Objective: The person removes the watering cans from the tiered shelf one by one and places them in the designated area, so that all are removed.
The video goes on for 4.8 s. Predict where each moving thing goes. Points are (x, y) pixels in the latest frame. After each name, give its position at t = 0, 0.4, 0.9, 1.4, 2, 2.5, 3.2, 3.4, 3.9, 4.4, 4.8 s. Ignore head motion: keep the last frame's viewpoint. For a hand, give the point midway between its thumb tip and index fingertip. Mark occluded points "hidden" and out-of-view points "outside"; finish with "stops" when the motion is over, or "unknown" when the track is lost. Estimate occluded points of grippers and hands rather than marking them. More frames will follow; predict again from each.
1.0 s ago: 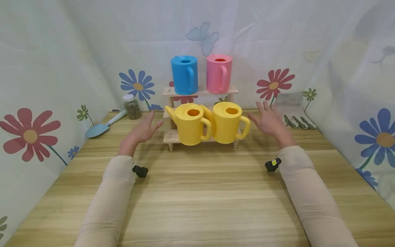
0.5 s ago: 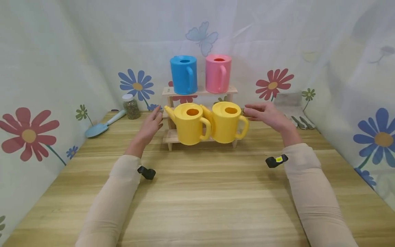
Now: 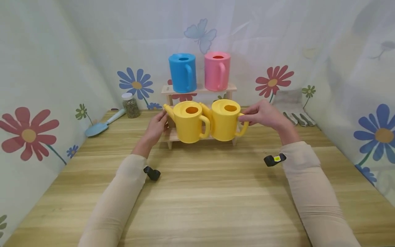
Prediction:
yellow watering can: (225, 121) (226, 121) (236, 113) (261, 107) (257, 110) (246, 113) (243, 108) (242, 108) stops
right hand: (234, 119) (236, 118) (247, 109) (273, 103) (263, 107) (250, 112) (244, 107) (244, 107) (244, 106) (250, 98) (243, 99)

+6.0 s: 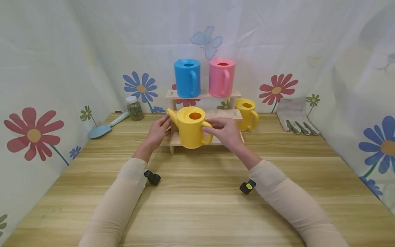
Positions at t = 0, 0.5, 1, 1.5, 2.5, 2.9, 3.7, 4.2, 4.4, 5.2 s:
yellow watering can: (191, 128) (192, 129) (193, 129) (195, 126) (218, 108) (234, 99) (265, 91) (282, 90) (281, 93) (276, 109)
right hand: (200, 125) (199, 124) (201, 124) (204, 120) (229, 103) (245, 96) (277, 87) (290, 87) (288, 91) (279, 107)

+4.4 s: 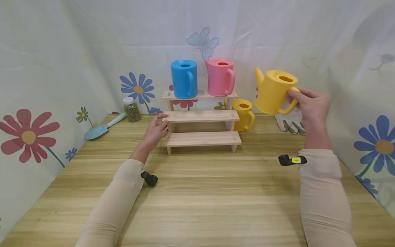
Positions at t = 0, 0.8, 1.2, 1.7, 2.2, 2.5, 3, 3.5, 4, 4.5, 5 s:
yellow watering can: (275, 93) (271, 109) (264, 117) (263, 116) (263, 115) (263, 116) (267, 110) stops
right hand: (284, 91) (275, 107) (268, 115) (265, 114) (265, 114) (265, 115) (275, 107) (267, 102) (247, 103) (241, 104) (234, 93)

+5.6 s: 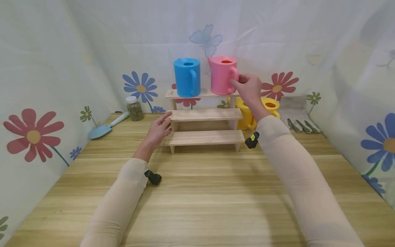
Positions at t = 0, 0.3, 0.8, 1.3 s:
right hand: (228, 78) (227, 72) stops

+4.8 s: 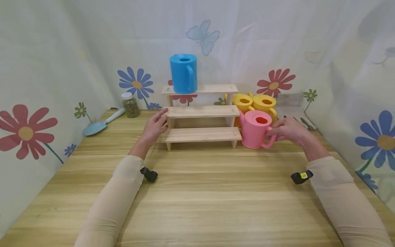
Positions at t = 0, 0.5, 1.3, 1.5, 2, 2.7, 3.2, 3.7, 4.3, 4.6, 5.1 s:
right hand: (260, 134) (257, 133) (257, 131) (257, 130) (258, 128) (264, 113) (233, 96) (201, 80) (189, 74) (188, 74) (189, 70)

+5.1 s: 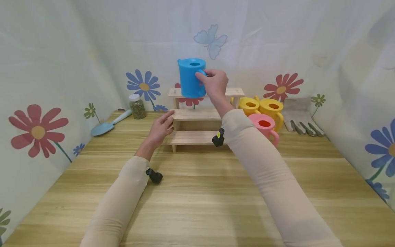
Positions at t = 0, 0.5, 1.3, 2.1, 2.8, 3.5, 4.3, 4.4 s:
blue watering can: (192, 78) (193, 79) (230, 78) (263, 90) (289, 100) (297, 108) (294, 125) (293, 127)
right hand: (196, 73) (197, 76) (238, 73) (272, 87) (299, 98) (308, 107) (303, 127) (302, 130)

